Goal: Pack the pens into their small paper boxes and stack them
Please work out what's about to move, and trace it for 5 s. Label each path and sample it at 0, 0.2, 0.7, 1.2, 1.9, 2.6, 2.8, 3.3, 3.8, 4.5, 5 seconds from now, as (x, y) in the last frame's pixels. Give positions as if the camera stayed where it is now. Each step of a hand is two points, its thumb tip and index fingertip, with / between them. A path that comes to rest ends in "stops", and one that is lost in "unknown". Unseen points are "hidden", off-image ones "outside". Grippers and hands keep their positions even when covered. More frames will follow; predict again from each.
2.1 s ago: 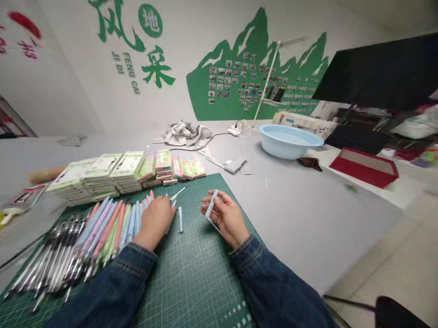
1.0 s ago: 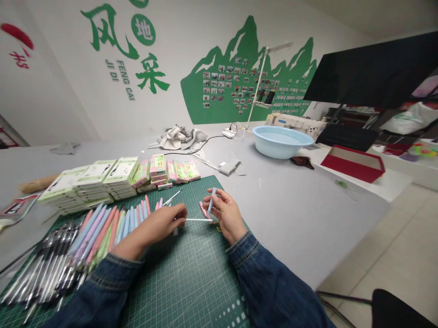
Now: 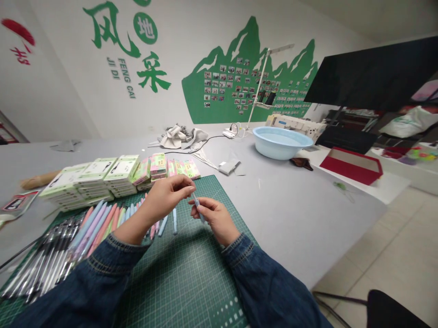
light blue pen barrel: (200, 211) (201, 211) (200, 214) (199, 215) (216, 201) (216, 202) (209, 206) (202, 212) stops
white pen refill: (194, 195) (193, 195) (193, 194) (192, 198) (212, 179) (216, 180) (207, 183) (194, 192) stops
light blue pen tip section: (166, 210) (166, 210) (166, 210) (166, 210) (166, 210) (166, 210) (166, 210) (166, 210) (166, 210) (166, 210) (170, 199)
left hand: (194, 188)/(193, 192) (192, 186)/(190, 190) (193, 185)/(193, 190) (192, 187)/(191, 193) (200, 213)/(204, 215) (195, 206)/(200, 203) (191, 184)/(191, 183) (191, 176)/(190, 174) (189, 176)/(188, 174) (175, 187)/(175, 189) (169, 199)/(169, 201)
right hand: (197, 206)/(191, 203) (198, 206)/(191, 204) (196, 206)/(190, 206) (196, 208)/(189, 208) (215, 195)/(212, 189) (216, 193)/(210, 189) (208, 197)/(203, 193) (199, 205)/(194, 202) stops

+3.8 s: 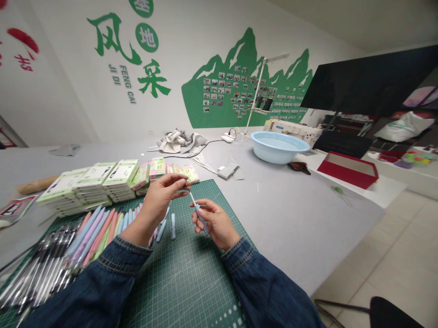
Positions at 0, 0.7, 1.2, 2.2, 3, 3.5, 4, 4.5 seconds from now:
light blue pen barrel: (201, 217) (201, 216) (201, 216) (199, 218) (200, 216) (197, 213) (194, 221) (193, 222)
light blue pen tip section: (165, 214) (165, 214) (168, 203) (177, 177) (189, 193) (188, 195) (187, 198) (184, 198)
left hand: (188, 180)/(186, 178) (174, 191)/(173, 193) (167, 204)/(168, 205) (178, 173)/(175, 175) (193, 194)/(191, 194) (196, 198)/(194, 197) (191, 200)/(193, 196) (189, 201)/(191, 197)
right hand: (197, 208)/(193, 205) (198, 208)/(194, 204) (198, 209)/(194, 204) (195, 211)/(191, 206) (196, 209)/(196, 208) (194, 212)/(194, 213) (191, 212)/(189, 219) (191, 212)/(187, 215)

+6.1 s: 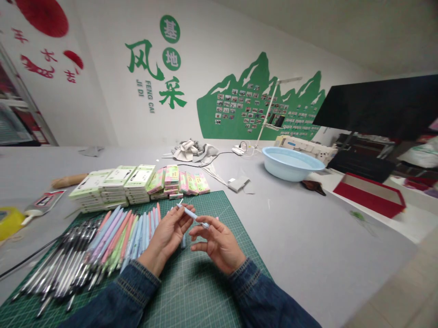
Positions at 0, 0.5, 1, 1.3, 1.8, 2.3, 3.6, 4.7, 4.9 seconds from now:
light blue pen barrel: (194, 217) (190, 221) (135, 217) hidden hidden hidden hidden hidden hidden
light blue pen tip section: (183, 209) (184, 205) (138, 205) hidden hidden hidden hidden hidden hidden
white pen refill: hidden hidden (178, 206) (178, 206) (178, 206) (178, 206) (182, 202) (195, 200) (197, 200)
left hand: (185, 210)/(186, 207) (187, 210)/(189, 208) (140, 220)/(137, 219) (135, 224)/(134, 223) (175, 246)/(182, 236) (201, 233)/(207, 220) (173, 233)/(172, 221) stops
right hand: (210, 225)/(199, 220) (196, 245)/(188, 234) (194, 235)/(191, 231) (214, 223)/(210, 221) (220, 228)/(219, 219) (211, 220)/(206, 217) (178, 219)/(176, 210) (186, 205)/(183, 205) (197, 213)/(194, 213)

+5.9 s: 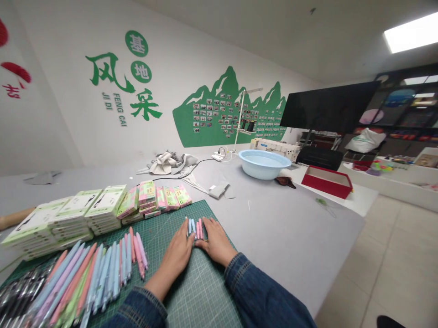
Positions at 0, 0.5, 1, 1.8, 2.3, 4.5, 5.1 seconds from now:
left hand: (191, 234)/(186, 221) (205, 232)/(193, 218) (200, 230)/(193, 217) (173, 251)/(174, 229) (86, 291)/(99, 261) (86, 299)/(98, 266) (31, 291)/(28, 272)
right hand: (197, 244)/(203, 219) (212, 240)/(208, 236) (223, 233)/(219, 234) (181, 245)/(176, 229) (193, 228)/(191, 213) (172, 243)/(183, 222) (194, 231)/(194, 216)

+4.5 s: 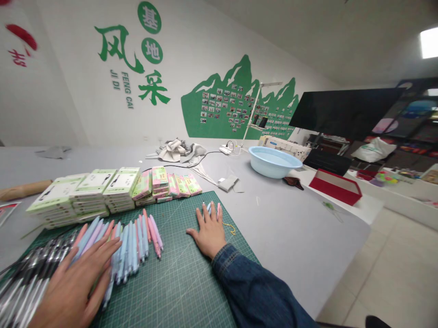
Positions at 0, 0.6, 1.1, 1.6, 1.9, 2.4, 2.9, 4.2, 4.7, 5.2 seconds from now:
small pink and green paper box: (193, 185) (193, 185) (193, 185) (191, 182) (193, 180) (161, 258) (167, 277) (192, 251) (192, 250) (180, 256)
bunch of pink and purple pens: (155, 235) (155, 235) (155, 235) (155, 235) (155, 235) hidden hidden (157, 239) (164, 256) (138, 208)
left hand: (111, 271)/(122, 243) (60, 259)/(54, 241) (74, 261)/(72, 240) (80, 265)/(78, 241) (83, 263)/(82, 237) (134, 232)/(144, 228) (156, 243)/(150, 231) (151, 241)/(164, 237) (163, 252)/(168, 256) (146, 207)/(150, 203)
right hand: (187, 229)/(196, 210) (205, 219)/(205, 205) (195, 201)/(197, 190) (190, 183)/(194, 180) (196, 180)/(194, 180) (181, 255)/(163, 256) (155, 292)/(153, 239) (187, 238)/(203, 217) (188, 237)/(204, 217) (174, 255)/(188, 224)

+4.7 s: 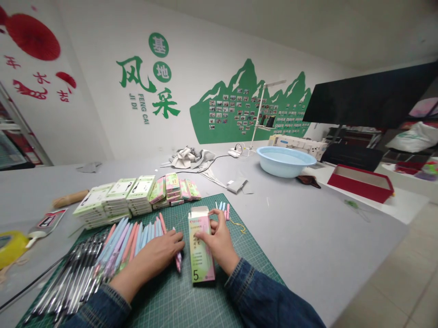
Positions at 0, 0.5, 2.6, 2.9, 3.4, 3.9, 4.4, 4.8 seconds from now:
small pink and green paper box: (201, 247) (188, 251) (189, 253) (189, 253) (183, 255) (183, 254) (183, 256) (183, 258)
bunch of pink and purple pens: (177, 252) (151, 206) hidden hidden hidden hidden hidden hidden
bunch of blue and pink pens: hidden hidden (158, 245) (157, 246) (144, 206) (172, 217) (182, 228) hidden
left hand: (176, 248)/(181, 253) (157, 204)/(161, 202) (164, 246)/(169, 249) (163, 249)/(169, 253) (152, 207)/(152, 201) (182, 221)/(182, 215) (178, 219)/(182, 211) (178, 231)/(190, 218)
right hand: (196, 234)/(210, 216) (183, 248)/(195, 222) (186, 246)/(199, 220) (186, 246)/(199, 220) (181, 252)/(191, 225) (182, 254)/(191, 226) stops

